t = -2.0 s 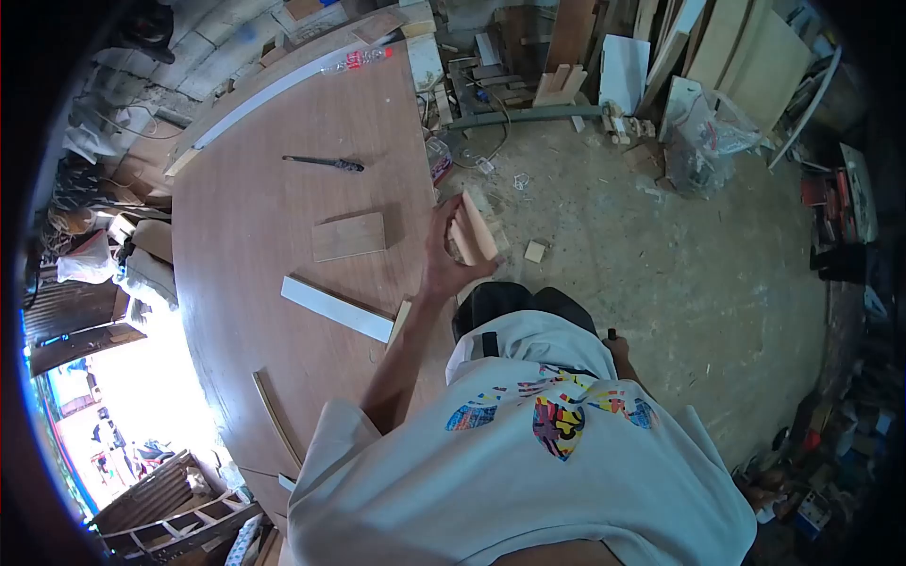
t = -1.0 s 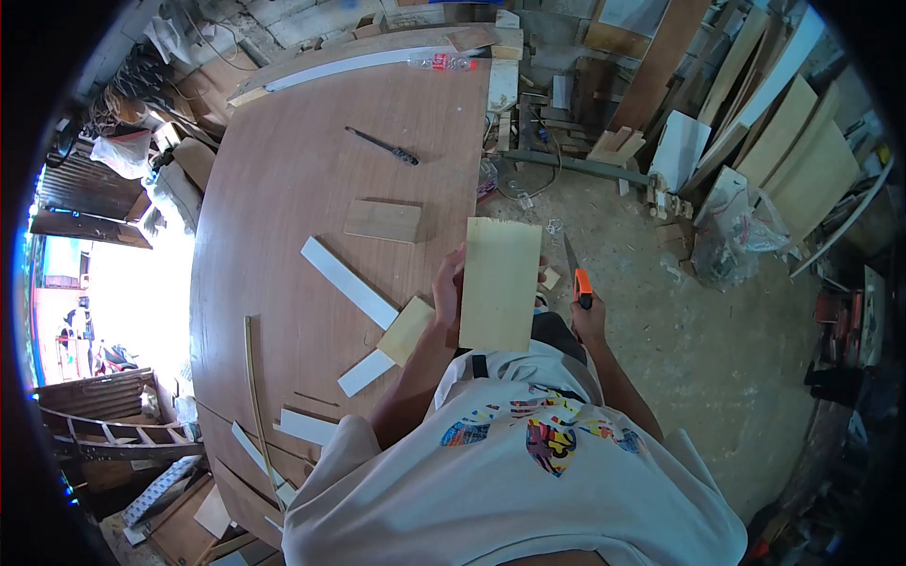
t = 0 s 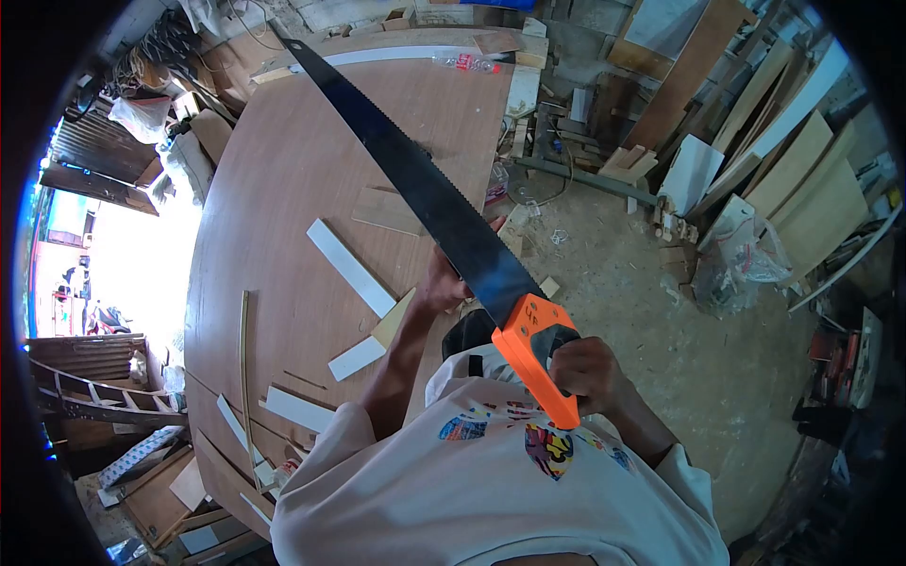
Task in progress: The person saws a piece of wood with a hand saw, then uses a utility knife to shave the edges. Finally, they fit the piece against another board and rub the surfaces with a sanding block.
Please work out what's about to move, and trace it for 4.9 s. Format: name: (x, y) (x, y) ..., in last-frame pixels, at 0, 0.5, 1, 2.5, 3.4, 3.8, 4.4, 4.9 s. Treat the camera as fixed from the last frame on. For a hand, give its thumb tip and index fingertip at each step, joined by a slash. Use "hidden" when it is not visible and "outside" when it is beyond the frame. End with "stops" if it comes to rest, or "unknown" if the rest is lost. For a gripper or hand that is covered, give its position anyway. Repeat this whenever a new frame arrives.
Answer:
pale rectangular wood piece: (511, 233) (506, 249) (451, 235) (510, 257) (506, 270) (489, 307) (474, 268) (471, 258)
hand saw with orange handle: (460, 233) (460, 261) (470, 259) (560, 234) (558, 241) (568, 257) (552, 280) (540, 255)
left hand: (490, 288)/(493, 232) (462, 307)/(490, 242) (425, 262)/(438, 251) (509, 292)/(517, 220) (516, 299)/(509, 233) (488, 270)/(498, 288) (475, 251)/(483, 247) (478, 242)/(480, 237)
right hand: (548, 399)/(557, 382) (566, 417)/(571, 397) (568, 410)/(574, 392) (554, 288)/(554, 266) (548, 299)/(551, 271) (543, 291)/(549, 268) (533, 292)/(541, 289) (528, 259)/(534, 253)

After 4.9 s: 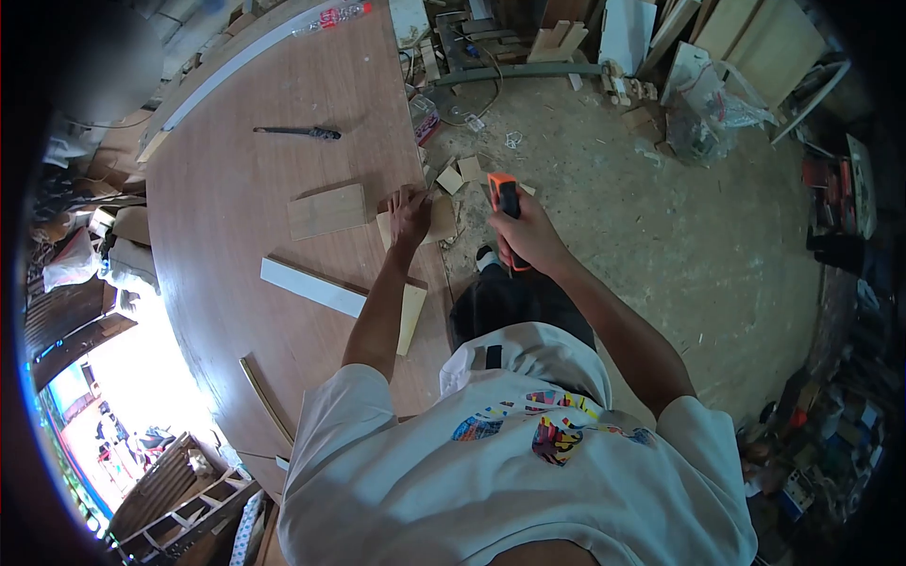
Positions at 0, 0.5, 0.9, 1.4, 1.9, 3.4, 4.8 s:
hand saw with orange handle: (504, 205) (450, 144) (447, 155) (435, 152) (439, 168) (442, 154) (448, 155)
right hand: (492, 215)/(496, 205) (432, 145)/(439, 151) (429, 161)/(435, 163) (413, 163)/(421, 166) (418, 172)/(425, 172) (424, 158)/(430, 159) (425, 158)/(434, 155)

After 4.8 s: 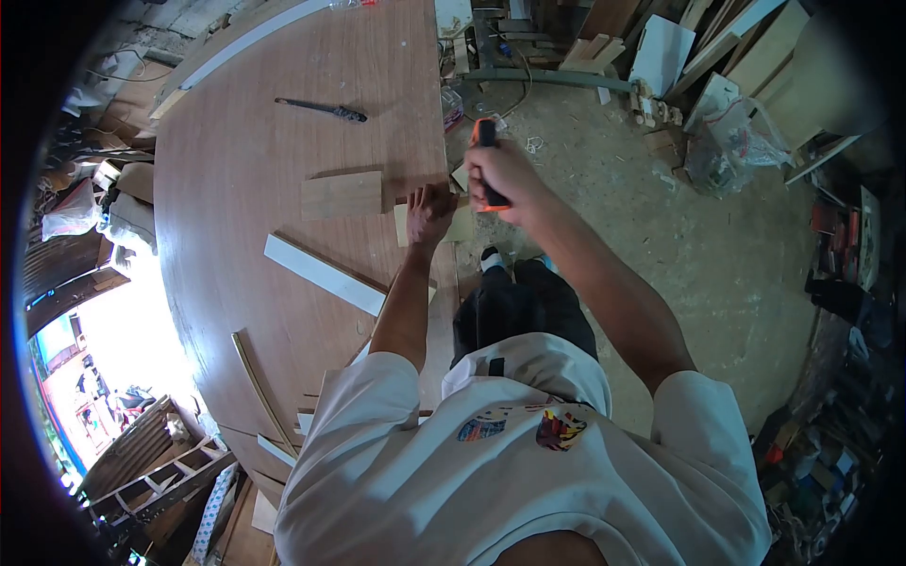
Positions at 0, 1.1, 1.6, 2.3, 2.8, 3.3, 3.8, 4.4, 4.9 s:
hand saw with orange handle: (487, 160) (478, 166) (492, 160) (484, 170) (473, 174) (486, 167) (494, 173) (480, 168) (491, 167)
right hand: (463, 160)/(473, 158) (455, 169)/(462, 164) (469, 164)/(478, 164) (463, 168)/(471, 173) (448, 175)/(457, 175) (461, 170)/(469, 169) (465, 177)/(474, 171) (457, 169)/(466, 169) (469, 167)/(476, 165)

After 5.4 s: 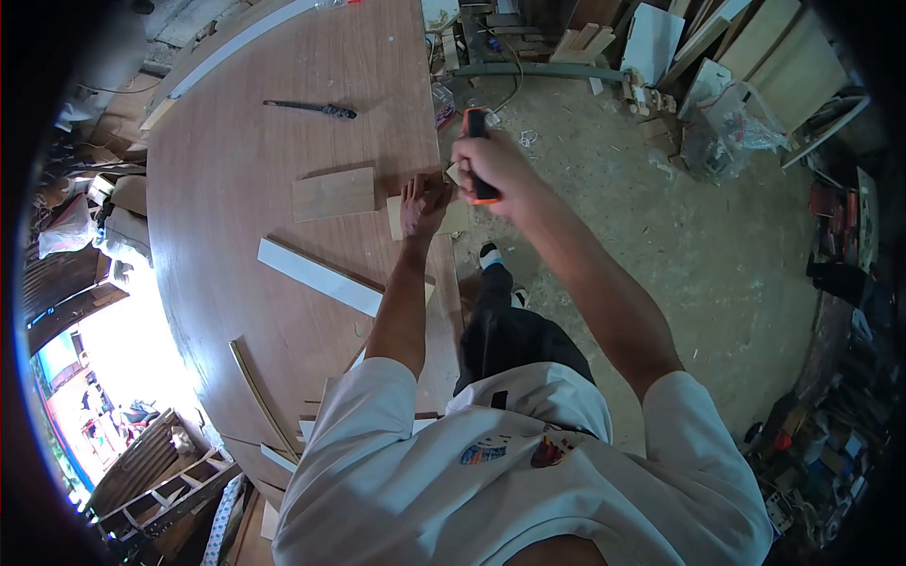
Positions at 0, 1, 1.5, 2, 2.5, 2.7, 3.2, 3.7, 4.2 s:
hand saw with orange handle: (477, 151) (488, 178) (492, 148) (470, 142) (485, 151) (486, 144) (479, 153) (469, 141) (476, 149)
right hand: (453, 152)/(462, 149) (479, 166)/(487, 171) (475, 140)/(483, 144) (440, 149)/(449, 150) (464, 150)/(472, 150) (465, 140)/(474, 140) (457, 154)/(467, 155) (448, 141)/(459, 141) (455, 149)/(464, 149)

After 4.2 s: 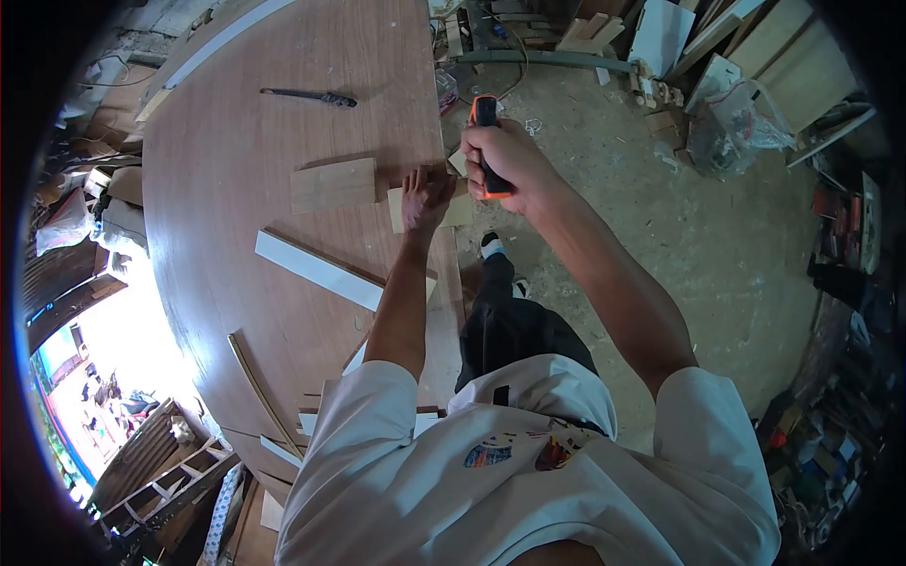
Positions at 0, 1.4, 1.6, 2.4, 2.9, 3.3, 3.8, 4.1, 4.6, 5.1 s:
pale rectangular wood piece: (450, 212) (450, 211) (451, 208) (518, 271) (470, 304) (474, 310) (484, 280) (527, 267) (527, 262) (511, 263)
hand saw with orange handle: (484, 144) (474, 143) (521, 170) (627, 295) (605, 253) (605, 262) (605, 256) stops
left hand: (454, 184)/(446, 181) (454, 183)/(445, 177) (457, 186)/(445, 174) (515, 343)/(526, 202) (363, 275)/(524, 218) (362, 274)/(529, 221) (367, 310)/(485, 195) (560, 356)/(498, 175) (564, 341)/(494, 184) (559, 320)/(468, 182)
right hand: (462, 143)/(471, 144) (452, 141)/(460, 140) (550, 156)/(562, 170) (618, 300)/(620, 300) (600, 260)/(603, 252) (597, 271)/(600, 266) (595, 263)/(595, 262) stops

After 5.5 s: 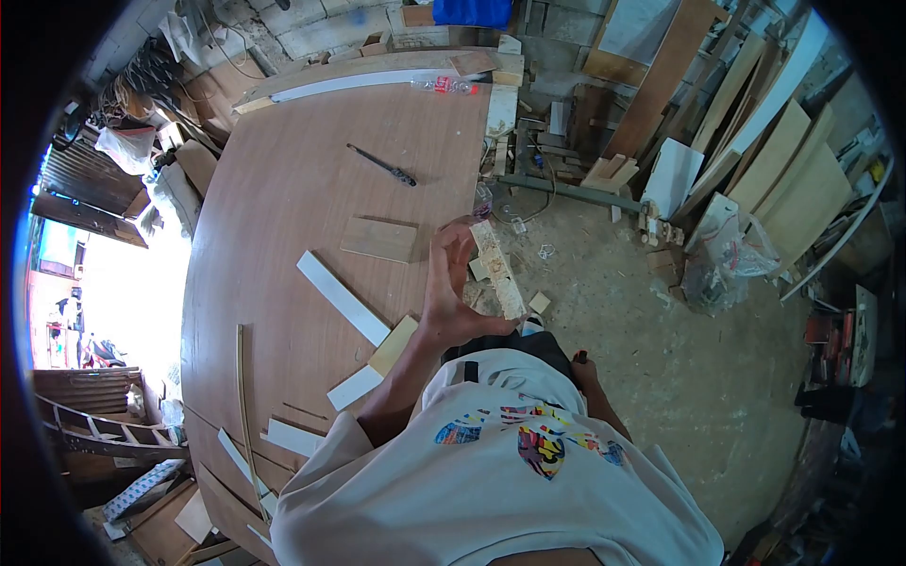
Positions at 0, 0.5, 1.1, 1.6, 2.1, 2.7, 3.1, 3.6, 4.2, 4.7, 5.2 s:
pale rectangular wood piece: (498, 270) (498, 272) (505, 314) (445, 323) (488, 288) (470, 275) (473, 281) (460, 293) (457, 285) stops
hand saw with orange handle: (582, 358) (581, 359) (581, 359) (580, 360) (579, 362) (578, 362) (577, 361) (575, 356) (521, 271) (495, 231) (487, 216)
left hand: (519, 315)/(473, 225) (524, 320)/(471, 230) (457, 309)/(473, 235) (399, 258)/(476, 256) (510, 340)/(472, 235) (494, 313)/(480, 229) (496, 317)/(477, 238) (475, 317)/(472, 260) (471, 296)/(476, 260) (468, 270)/(469, 257) (467, 274)/(465, 254)
right hand: (571, 361)/(573, 363) (571, 364)/(572, 364) (571, 365)/(571, 365) (571, 365)/(571, 365) (569, 369)/(570, 366) (568, 365)/(570, 367) (567, 363)/(568, 366) (565, 356)/(570, 363) (520, 270)/(525, 265) (479, 226)/(485, 232) (468, 212)/(473, 217)

